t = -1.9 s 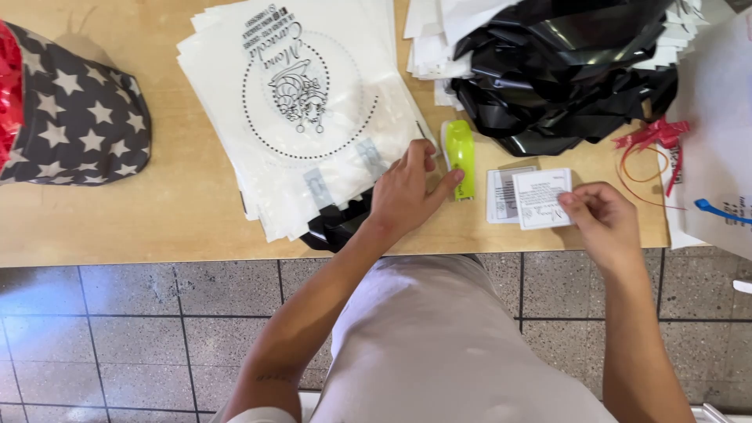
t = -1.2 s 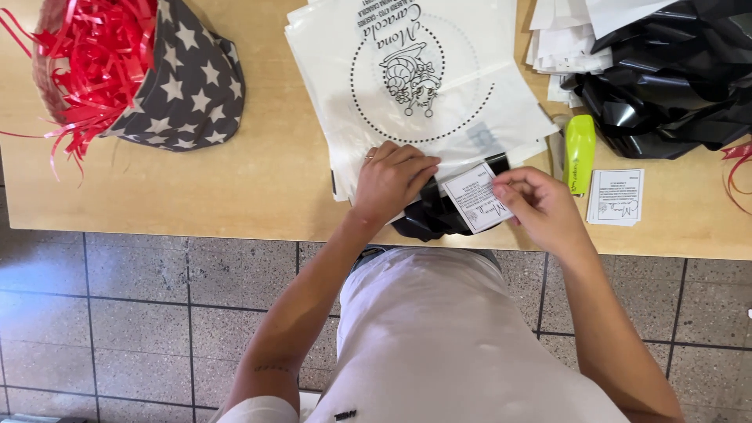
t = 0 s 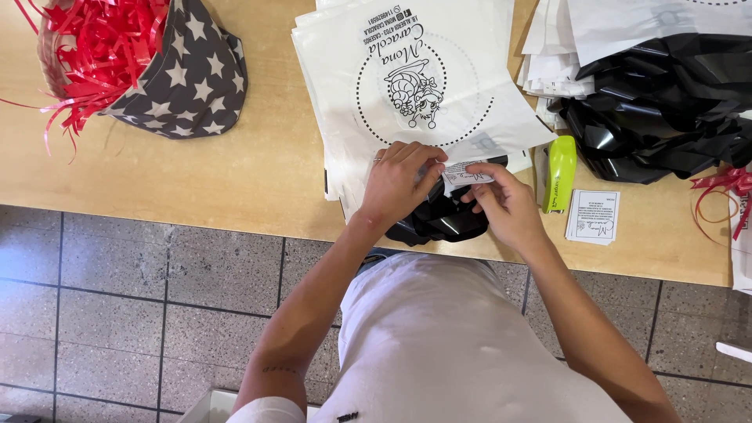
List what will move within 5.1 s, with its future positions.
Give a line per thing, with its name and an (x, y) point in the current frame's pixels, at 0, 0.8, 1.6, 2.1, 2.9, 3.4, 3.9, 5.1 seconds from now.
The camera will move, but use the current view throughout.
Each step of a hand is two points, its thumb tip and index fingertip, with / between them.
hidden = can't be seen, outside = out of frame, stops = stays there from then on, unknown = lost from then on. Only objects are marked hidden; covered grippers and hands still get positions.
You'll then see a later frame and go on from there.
small white printed card: (468, 174) (448, 178) (448, 164) (445, 167) (437, 151) (437, 147) (441, 148) (448, 155)
lime green stapler: (560, 173) (560, 173) (560, 173) (560, 173) (561, 169) (563, 164) (473, 158) (470, 162)
white printed plastic bag with black handles: (423, 102) (415, 91) (412, 87) (410, 87) (403, 78) (395, 75) (388, 87) (383, 89)
left hand: (441, 165)/(441, 160) (480, 240)/(481, 227) (422, 157)/(428, 151) (436, 171)/(441, 160) (431, 159)/(430, 149) (426, 161)/(424, 143) (440, 161)/(430, 146) (440, 153)/(429, 130)
right hand: (479, 186)/(470, 170) (461, 170)/(457, 162) (465, 163)/(454, 157) (456, 169)/(451, 156) (550, 173)/(578, 143) (559, 170)/(576, 136) (469, 171)/(469, 138) (469, 176)/(461, 146)

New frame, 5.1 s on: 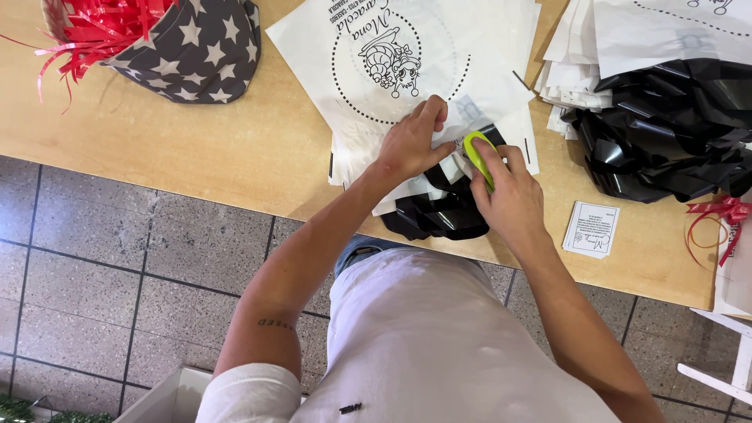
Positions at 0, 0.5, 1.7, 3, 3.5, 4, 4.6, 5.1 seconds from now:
lime green stapler: (479, 160) (476, 151) (471, 150) (471, 152) (561, 161) (564, 175) stops
white printed plastic bag with black handles: (401, 75) (403, 75) (402, 80) (399, 80) (394, 78) (384, 78) (413, 99) (568, 46)
left hand: (450, 148)/(443, 123) (455, 144)/(448, 129) (451, 134)/(449, 128) (451, 152)/(460, 137) (366, 164)/(338, 158) (336, 152)/(335, 153) (352, 140)/(379, 95) (447, 93)/(496, 3)
right hand: (478, 173)/(474, 142) (474, 161)/(472, 130) (468, 163)/(466, 132) (468, 167)/(469, 139) (553, 172)/(566, 137) (473, 134)/(496, 119) (475, 117)/(489, 108) (703, 75)/(720, 44)

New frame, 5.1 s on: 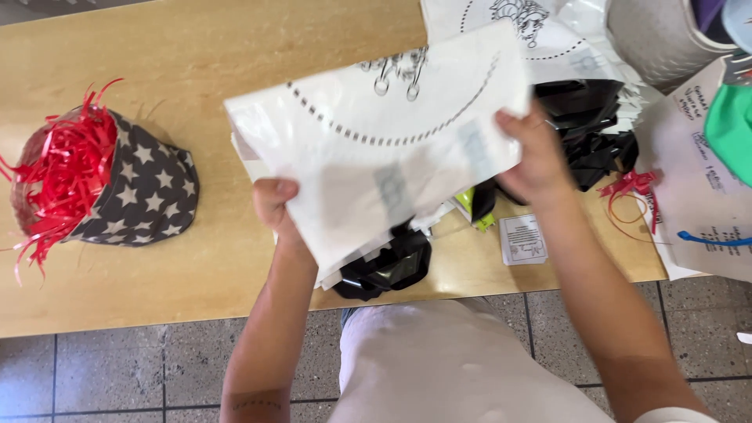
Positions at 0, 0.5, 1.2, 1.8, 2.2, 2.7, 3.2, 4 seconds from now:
white printed plastic bag with black handles: (385, 123) (583, 51) (537, 68) (544, 32) (533, 34) (533, 39) (521, 55) (511, 50)
left hand: (291, 192)/(307, 120) (447, 117)/(464, 77) (461, 100)/(453, 96) (469, 57)/(460, 47) (471, 71)/(455, 66) (470, 76)/(448, 71) (463, 93)/(452, 71) (447, 90)/(456, 79)
right hand: (489, 112)/(492, 87) (717, 43)/outside (622, 51)/(643, 35) outside outside (589, 4)/outside (572, 43)/(562, 50) (566, 10)/outside

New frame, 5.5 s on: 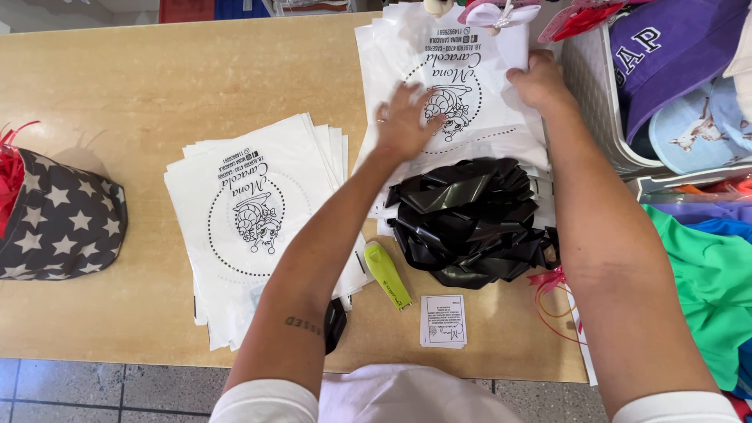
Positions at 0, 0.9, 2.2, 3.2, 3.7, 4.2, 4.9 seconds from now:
small white printed card: (444, 321) (444, 321) (447, 315) (286, 325) (242, 322) (243, 315) (259, 298)
white printed plastic bag with black handles: (452, 112) (473, 107) (431, 147) stops
white printed plastic bag with black handles: (261, 229) (261, 229) (261, 229) (262, 225) (259, 223) (255, 219) (248, 221)
left hand: (445, 113)/(435, 89) (403, 105)/(380, 86) (378, 273)/(393, 238) (255, 299)/(256, 298) (250, 292)/(251, 290) (249, 285)/(253, 283) (240, 285)/(242, 283)
right hand: (511, 68)/(524, 60) (519, 73)/(564, 36) (439, 344)/(446, 326) (311, 338)/(312, 332) (256, 341)/(253, 339) (258, 335)/(257, 333) (270, 313)/(269, 309)

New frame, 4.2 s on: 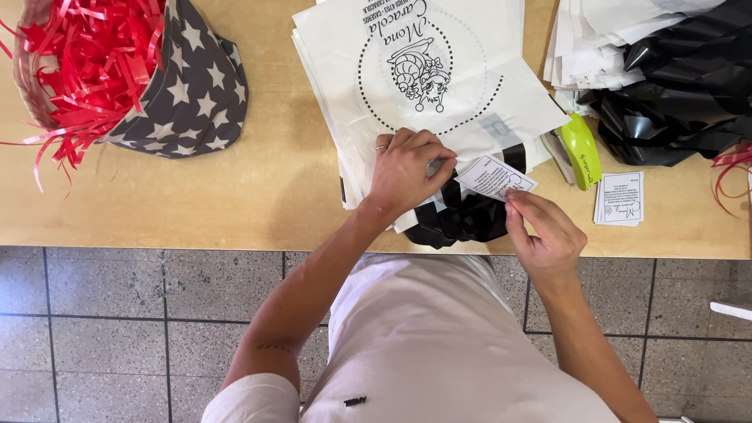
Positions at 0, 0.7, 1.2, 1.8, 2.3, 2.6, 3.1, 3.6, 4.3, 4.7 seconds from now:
small white printed card: (496, 180) (503, 163) (477, 175) (464, 175) (477, 172) (477, 172) (431, 157) (441, 148) (460, 160) (471, 166)
white printed plastic bag with black handles: (428, 89) (428, 89) (425, 96) (420, 108) (415, 106) (420, 108) (414, 101) (433, 92) (440, 97) (440, 96)
left hand: (450, 159)/(448, 159) (451, 156)/(448, 156) (449, 168)/(446, 166) (448, 163)/(447, 164) (448, 149)/(445, 150) (449, 141)/(445, 135) (468, 189)/(458, 170) (460, 190)/(466, 176) (457, 177)/(449, 184) (459, 170)/(473, 166)
right hand: (506, 203)/(505, 201) (503, 184)/(504, 178) (475, 191)/(472, 174) (476, 187)/(464, 172) (493, 208)/(488, 168) (491, 192)/(481, 171) (471, 123)/(453, 103) (449, 45)/(439, 34) (520, 33)/(510, 21) (517, 219)/(499, 190)

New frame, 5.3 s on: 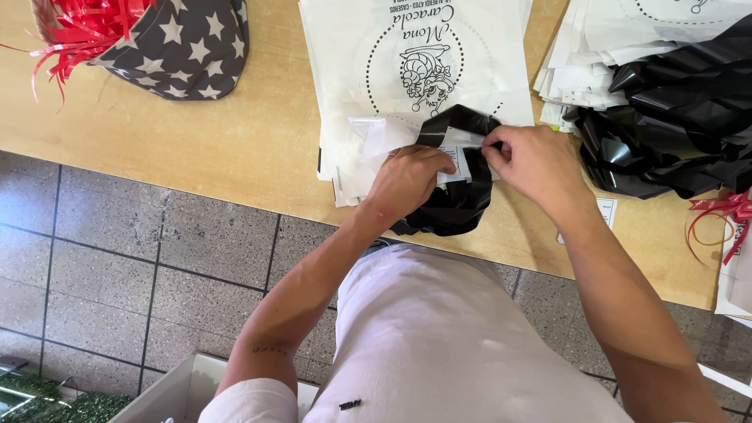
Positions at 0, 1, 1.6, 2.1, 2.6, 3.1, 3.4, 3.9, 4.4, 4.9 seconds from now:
small white printed card: (454, 165) (455, 149) (457, 157) (458, 165) (460, 167) (456, 168) (446, 163) (451, 168) (452, 168) hidden
lime green stapler: hidden (570, 155) (497, 184) (484, 176) (482, 177) (481, 174) (472, 168) (467, 171) (467, 172) (467, 179)
white printed plastic bag with black handles: (430, 92) (441, 87) (441, 88) (443, 88) (448, 89) (444, 88) (436, 87) stops
left hand: (433, 170)/(449, 170) (444, 169)/(465, 169) (445, 174)/(463, 171) (452, 166)/(464, 152) (467, 171)/(466, 164) (460, 165)/(458, 170) (451, 165)/(450, 162) (451, 152)/(447, 172) (451, 156)/(441, 182) (461, 158)/(448, 171)
right hand: (485, 155)/(488, 146) (562, 163)/(585, 139) (494, 213)/(501, 169) (480, 199)/(486, 161) (477, 198)/(483, 161) (477, 192)/(482, 161) (473, 187)/(474, 156) (465, 190)/(470, 158) (463, 192)/(471, 156) (461, 191)/(469, 168)

